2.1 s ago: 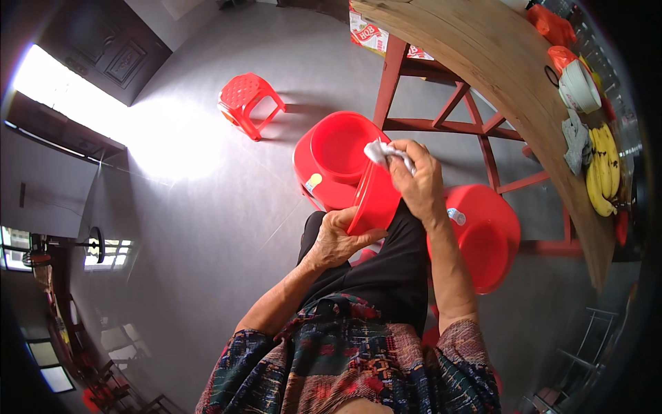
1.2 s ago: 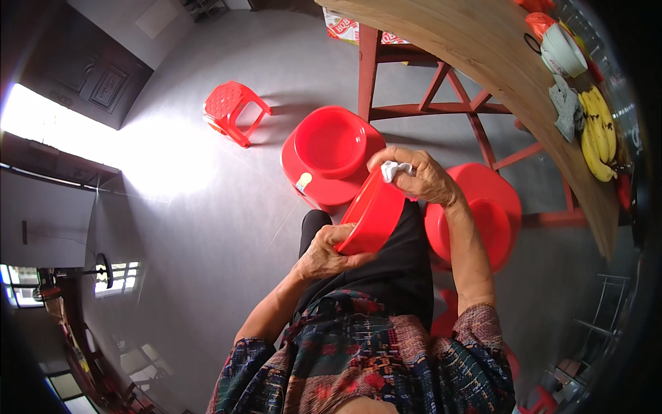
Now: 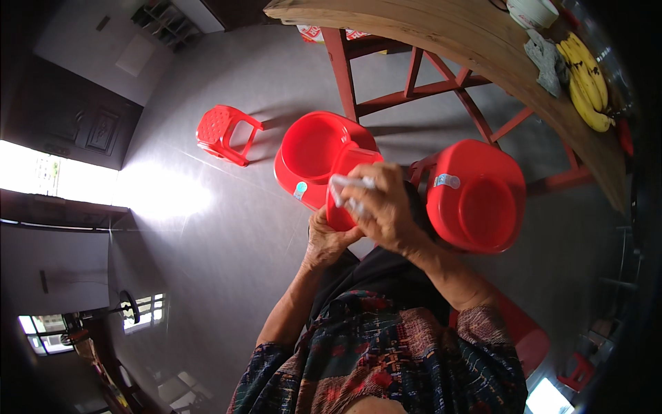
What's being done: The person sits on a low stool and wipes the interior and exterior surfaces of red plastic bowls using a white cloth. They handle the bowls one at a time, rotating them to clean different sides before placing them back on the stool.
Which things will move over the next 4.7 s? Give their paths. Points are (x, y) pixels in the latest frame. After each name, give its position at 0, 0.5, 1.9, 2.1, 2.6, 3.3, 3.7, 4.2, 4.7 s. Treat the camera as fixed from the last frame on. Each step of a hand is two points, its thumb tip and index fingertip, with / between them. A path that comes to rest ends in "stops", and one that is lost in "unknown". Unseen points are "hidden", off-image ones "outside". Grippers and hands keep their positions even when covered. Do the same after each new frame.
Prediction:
red plastic bowl: (350, 190) (340, 183) (383, 212) (379, 219) (373, 206) (356, 189) (363, 196) (352, 180) (374, 199)
white cloth: (350, 191) (375, 173) (408, 169) (385, 192) (394, 159) (403, 138) (348, 172) (401, 189) (388, 141)
left hand: (367, 226)/(359, 208) (339, 204)/(329, 180) (374, 252)/(373, 237) (382, 251)/(377, 215) (376, 252)/(370, 223) (338, 218)/(337, 186) (326, 207)/(342, 194) (299, 185)/(325, 166) (344, 195)/(360, 185)
right hand: (352, 201)/(347, 186) (372, 187)/(376, 167) (408, 175)/(398, 169) (386, 196)/(379, 190) (394, 169)/(387, 158) (396, 177)/(397, 148) (356, 204)/(348, 175) (400, 189)/(402, 166) (395, 162)/(392, 145)

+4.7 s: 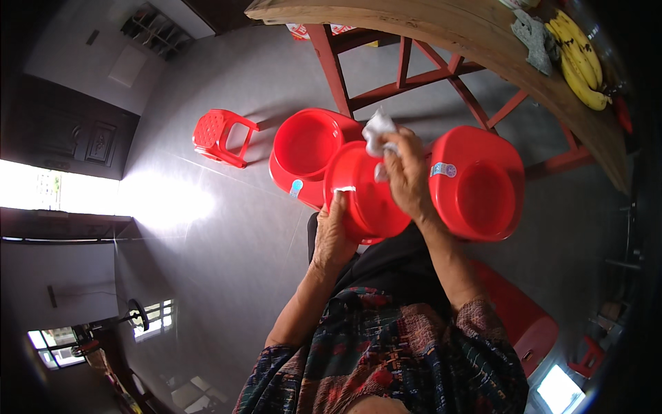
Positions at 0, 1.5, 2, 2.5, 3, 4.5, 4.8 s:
red plastic bowl: (368, 193) (368, 192) (347, 176) (369, 198) (353, 182) (373, 201) (354, 175)
white cloth: (379, 132) (375, 144) (369, 188) (371, 159) (395, 173) (405, 171) (416, 195)
left hand: (337, 189)/(353, 179) (368, 217)/(368, 211) (322, 183)/(332, 171) (337, 196)/(361, 205) (320, 183)/(340, 173) (342, 194)/(345, 161) (323, 183)/(325, 174)
right hand: (387, 153)/(383, 136) (378, 144)/(371, 144) (371, 199)/(367, 185) (379, 163)/(371, 150) (390, 180)/(391, 165) (398, 188)/(402, 170) (420, 172)/(413, 162)

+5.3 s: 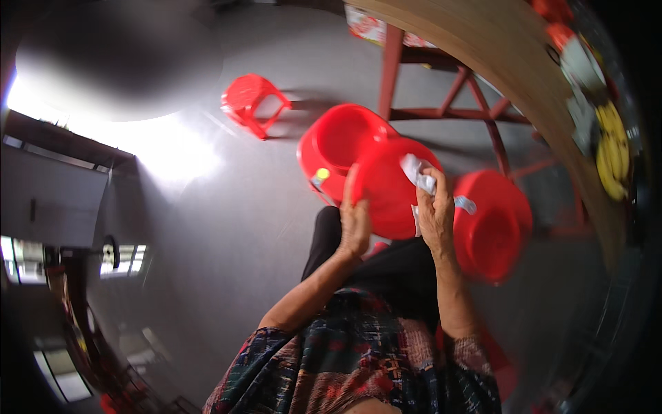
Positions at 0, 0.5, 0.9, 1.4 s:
red plastic bowl: (393, 188) (406, 193) (407, 205) (413, 205)
white cloth: (418, 175) (388, 223) (396, 196) (397, 195)
left hand: (368, 197)/(357, 170) (370, 185)/(372, 170) (379, 184)/(382, 168) (386, 181)/(389, 170)
right hand: (423, 190)/(429, 173) (398, 240)/(374, 214) (404, 202)/(395, 191) (397, 200)/(392, 183)

